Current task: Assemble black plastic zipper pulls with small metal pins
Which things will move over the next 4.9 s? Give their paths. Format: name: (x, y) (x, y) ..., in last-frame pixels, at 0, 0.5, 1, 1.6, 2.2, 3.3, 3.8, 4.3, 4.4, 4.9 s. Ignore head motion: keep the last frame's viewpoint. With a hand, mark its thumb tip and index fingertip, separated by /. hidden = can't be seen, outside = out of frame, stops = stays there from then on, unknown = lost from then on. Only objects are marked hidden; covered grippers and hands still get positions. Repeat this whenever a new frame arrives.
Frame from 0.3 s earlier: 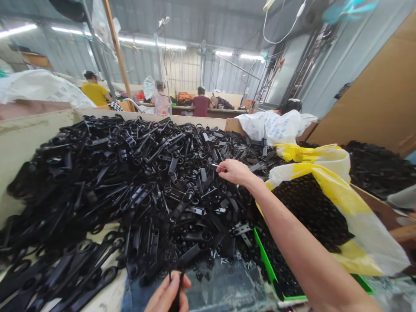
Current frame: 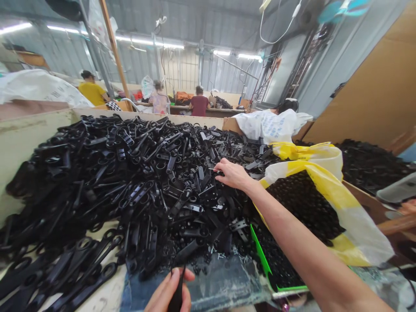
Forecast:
black plastic pull with ring end: hidden (182, 290) outside outside outside outside (152, 296) (164, 282) (165, 282) (166, 290)
thin metal pick tool: (215, 171) (215, 277) (217, 293) outside hidden (203, 305) (217, 282) (214, 279) (210, 280) (204, 279)
small round black plastic insert: hidden (201, 276) (206, 305) (199, 308) hidden hidden hidden hidden hidden hidden
right hand: (217, 176)/(216, 170) (210, 284)/(199, 272) (217, 310)/(204, 294) (210, 307)/(199, 302) outside/(199, 307) (185, 306)/(176, 297) (204, 280)/(199, 280) (207, 272)/(202, 280) (203, 272)/(200, 281) (196, 277)/(192, 284)

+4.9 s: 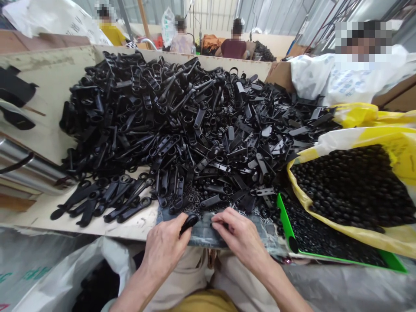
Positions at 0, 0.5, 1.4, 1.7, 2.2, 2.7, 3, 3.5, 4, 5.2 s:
black plastic pull with ring end: (189, 224) (187, 224) (190, 227) (195, 225) (193, 229) (198, 240) (200, 241) (204, 241) (205, 237) (200, 232)
thin metal pick tool: (224, 224) (229, 213) (232, 226) (231, 221) (231, 238) (232, 248) (231, 250) (223, 245) (225, 246) (207, 237)
small metal spring pin: hidden hidden (212, 224) (210, 225) (210, 230) (212, 239) (213, 237) (210, 238) hidden hidden
left hand: (184, 226)/(186, 227) (189, 223)/(188, 230) (206, 222)/(200, 232) (208, 223)/(204, 234) (211, 225)/(208, 235) (212, 231)/(200, 250) (216, 232)/(207, 246) (215, 259)/(215, 242) (209, 253)/(212, 234) (198, 238)/(198, 224)
right hand: (217, 221)/(213, 225) (227, 213)/(222, 217) (215, 220)/(214, 225) (212, 223)/(209, 227) (213, 230)/(210, 236) (214, 239)/(212, 240) (217, 240)/(214, 238) (214, 243)/(211, 240) (212, 240)/(209, 243) (219, 245)/(205, 238)

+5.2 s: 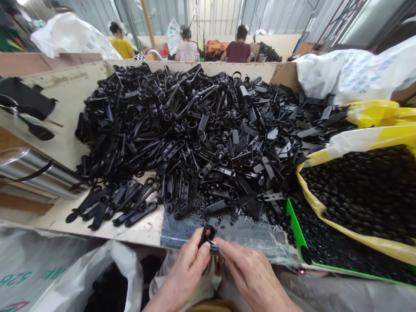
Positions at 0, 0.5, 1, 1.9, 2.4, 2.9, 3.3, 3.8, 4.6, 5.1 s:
black plastic pull with ring end: (206, 237) (206, 238) (206, 237) (206, 238) (207, 237) (209, 238) (198, 235) (189, 227) (203, 228) (203, 228)
thin metal pick tool: (213, 244) (213, 244) (214, 243) (213, 244) (212, 243) (214, 243) (232, 219) (253, 189) (245, 250) (232, 251)
flat black plastic cover plate: hidden hidden hidden hidden hidden hidden hidden hidden (224, 245) (217, 230)
left hand: (204, 244)/(204, 229) (204, 243)/(203, 229) (204, 243)/(202, 230) (205, 242)/(203, 229) (205, 243)/(203, 229) (208, 240)/(209, 230) (206, 237)/(206, 229) (197, 217)/(196, 214) (217, 226)/(212, 216) (211, 222)/(211, 215)
right hand: (226, 253)/(211, 244) (226, 255)/(212, 246) (228, 254)/(212, 244) (223, 253)/(208, 245) (235, 263)/(214, 239) (223, 257)/(212, 239) (246, 268)/(230, 253) (259, 194)/(253, 192) (231, 240)/(228, 251) (229, 249)/(219, 233)

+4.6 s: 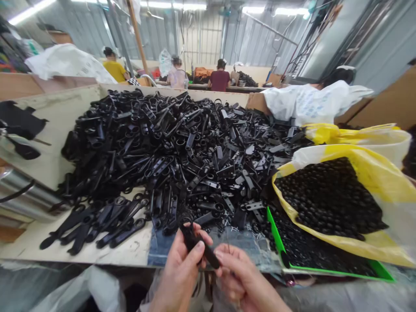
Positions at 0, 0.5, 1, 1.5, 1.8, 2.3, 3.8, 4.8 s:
black plastic pull with ring end: (191, 240) (192, 240) (198, 241) (209, 249) (209, 266) (102, 218) hidden hidden
black plastic pull with ring end: hidden hidden hidden hidden hidden hidden (198, 220) (192, 211)
thin metal pick tool: (230, 258) (218, 260) (216, 271) (204, 247) (199, 236) (193, 222) (230, 206) (206, 194)
flat black plastic cover plate: (211, 256) (204, 241) (199, 239) hidden hidden hidden hidden hidden
left hand: (203, 236)/(199, 227) (198, 233)/(199, 227) (203, 235)/(205, 228) (219, 261)/(220, 253) (217, 286)/(214, 264) (107, 215)/(112, 206) (191, 223)/(194, 208) unknown
right hand: (216, 249)/(215, 262) (215, 259)/(206, 243) (211, 263)/(203, 244) (211, 256)/(207, 243) (199, 273)/(195, 266) (191, 221)/(190, 221) (224, 203)/(220, 209) (196, 202)/(199, 208)

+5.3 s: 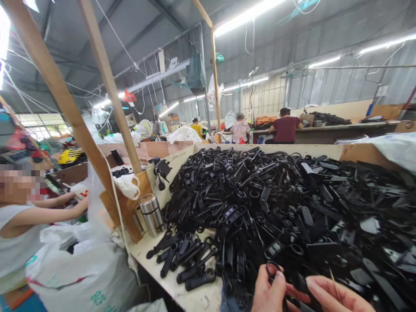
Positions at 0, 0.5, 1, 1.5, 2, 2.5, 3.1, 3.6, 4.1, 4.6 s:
black plastic pull with ring end: (274, 279) outside outside outside outside outside outside outside outside outside
thin metal pick tool: (313, 299) outside outside outside outside outside outside outside outside outside
left hand: (276, 261)/(285, 273) outside outside outside outside outside outside outside outside outside

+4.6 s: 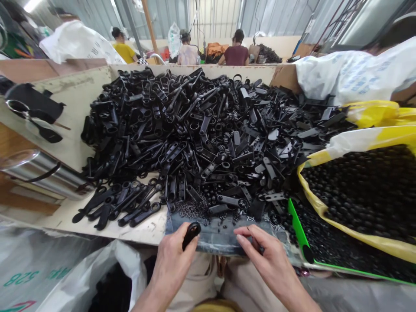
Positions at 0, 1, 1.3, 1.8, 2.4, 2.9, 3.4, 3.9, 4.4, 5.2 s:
black plastic pull with ring end: (190, 235) (197, 223) (188, 220) (184, 229) (185, 227) (186, 233) (178, 228) (182, 231) (192, 236) (197, 238)
thin metal pick tool: (254, 242) (211, 221) (207, 217) (219, 227) (221, 234) (220, 233) (215, 223) (223, 228) (236, 227) (235, 239)
small metal spring pin: hidden hidden hidden (200, 223) (201, 230) (199, 229) (205, 230) (211, 230) (217, 230) (214, 237)
left hand: (193, 233)/(195, 238) (191, 225)/(197, 223) (187, 221)/(192, 221) (194, 224)/(196, 229) (201, 224)/(202, 234) (197, 227)/(197, 239) (192, 222)/(188, 241) (200, 225)/(198, 236) (209, 230)/(210, 238) (216, 232)/(214, 243)
right hand: (239, 237)/(233, 238) (208, 221)/(204, 226) (206, 221)/(204, 224) (201, 223)/(201, 228) (204, 230)/(201, 234) (201, 228)/(201, 238) (217, 223)/(214, 227) (225, 227)/(221, 232) (221, 229)/(220, 233) (216, 238)/(214, 242)

